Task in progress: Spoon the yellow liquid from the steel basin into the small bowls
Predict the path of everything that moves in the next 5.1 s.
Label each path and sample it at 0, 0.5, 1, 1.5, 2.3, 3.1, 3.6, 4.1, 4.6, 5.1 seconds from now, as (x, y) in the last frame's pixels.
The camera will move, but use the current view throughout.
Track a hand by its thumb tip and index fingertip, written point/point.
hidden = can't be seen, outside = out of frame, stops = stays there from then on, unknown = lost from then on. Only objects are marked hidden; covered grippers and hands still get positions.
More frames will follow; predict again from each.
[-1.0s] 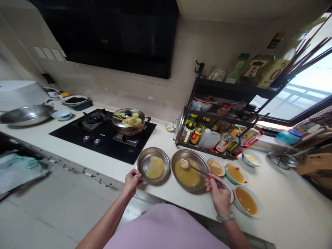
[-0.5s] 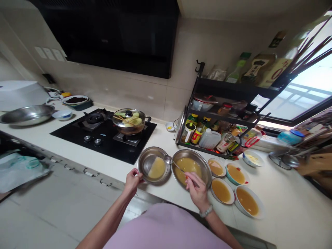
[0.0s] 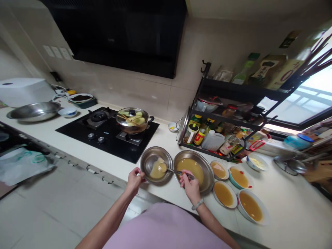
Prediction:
long-handled steel ladle: (175, 172) (183, 171) (206, 174) (187, 171) (179, 171) (187, 172) (193, 173) (177, 176) (181, 172) (199, 171)
right hand: (183, 173)/(181, 172) (193, 173)/(192, 172) (215, 178)/(214, 176) (195, 181)/(190, 175) (188, 171)/(187, 171) unknown

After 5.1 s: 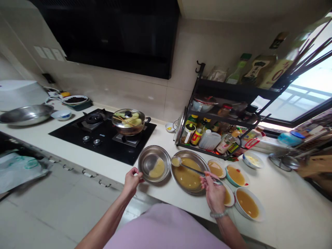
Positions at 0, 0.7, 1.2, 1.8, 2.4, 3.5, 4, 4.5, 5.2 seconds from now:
long-handled steel ladle: (196, 171) (179, 169) (174, 171) (188, 170) (199, 174) (181, 174) (201, 173) (204, 178) (178, 174)
right hand: (205, 174)/(205, 172) (188, 180)/(183, 175) (183, 172)/(181, 171) (199, 173)/(198, 171) (206, 186)/(201, 180) (192, 176)/(190, 174) (212, 177)/(211, 175) (209, 188)/(206, 183) (186, 178)/(183, 175)

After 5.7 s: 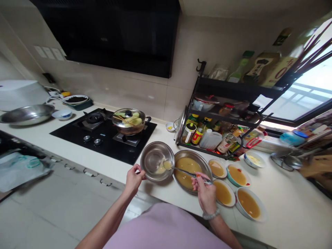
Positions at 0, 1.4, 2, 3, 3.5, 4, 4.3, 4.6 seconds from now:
long-handled steel ladle: (187, 172) (181, 174) (201, 172) (179, 177) (184, 173) (201, 180) (213, 184) (212, 185)
smaller steel basin: (157, 161) (159, 160) (158, 160) (161, 159) (156, 159) (149, 156) (138, 141) (132, 142)
left hand: (147, 170)/(140, 172) (149, 169)/(142, 171) (147, 169)/(141, 171) (151, 169)/(145, 171) (146, 169)/(139, 172) (141, 165)/(134, 167) (130, 152)/(124, 154) (126, 153)/(119, 155)
right hand: (197, 175)/(196, 173) (190, 178)/(187, 175) (211, 176)/(211, 175) (184, 186)/(179, 181) (193, 175)/(193, 174) unknown

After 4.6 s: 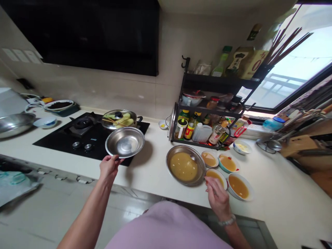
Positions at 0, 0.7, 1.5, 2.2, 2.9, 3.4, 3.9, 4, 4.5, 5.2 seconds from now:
long-handled steel ladle: (204, 174) (216, 178) (239, 199) (243, 192) (241, 192) (244, 194) (243, 188) (237, 185) (237, 187) (242, 192)
smaller steel basin: (125, 142) (151, 157) stops
left hand: (119, 154)/(113, 157) (143, 167)/(138, 168) (151, 178)/(148, 178) (165, 179)/(163, 175) stops
right hand: (209, 184)/(204, 178) (227, 186)/(225, 182) (251, 209)/(244, 203) (261, 200)/(256, 198) (251, 205)/(244, 198) (262, 202)/(256, 199) (260, 195)/(256, 193) (252, 190)/(247, 188) (248, 202)/(241, 194) (257, 204)/(250, 199)

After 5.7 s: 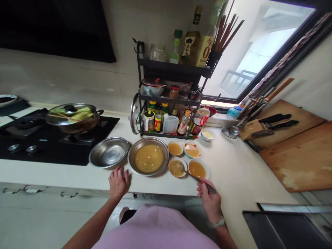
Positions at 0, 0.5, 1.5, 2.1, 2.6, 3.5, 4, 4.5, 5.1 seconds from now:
long-handled steel ladle: (193, 176) (198, 176) (173, 164) (192, 177) (197, 177) (174, 168) (190, 176) (195, 175) (177, 165)
left hand: (127, 172)/(124, 167) (130, 174)/(128, 164) (133, 176)/(129, 164) stops
right hand: (202, 182)/(201, 179) (210, 179)/(208, 178) (181, 173)/(178, 169) (199, 185)/(197, 182) (208, 180)/(208, 179) (181, 178)/(177, 174) (196, 186)/(194, 181) (206, 179)/(205, 178) (186, 170)/(184, 167)

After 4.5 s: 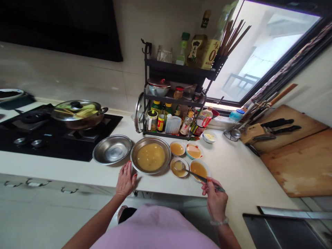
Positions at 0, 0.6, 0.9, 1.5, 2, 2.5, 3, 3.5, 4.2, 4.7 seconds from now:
long-handled steel ladle: (197, 175) (180, 164) (183, 166) (193, 177) (197, 174) (179, 162) (193, 176) (197, 177) (186, 163) (187, 167)
right hand: (208, 179)/(207, 178) (189, 169)/(187, 166) (190, 179)/(185, 173) (202, 181)/(201, 180) (208, 177)/(208, 176) (186, 171)/(183, 167) (199, 185)/(197, 180) (208, 180)/(207, 180) (195, 166)/(194, 164) (194, 178)/(192, 172)

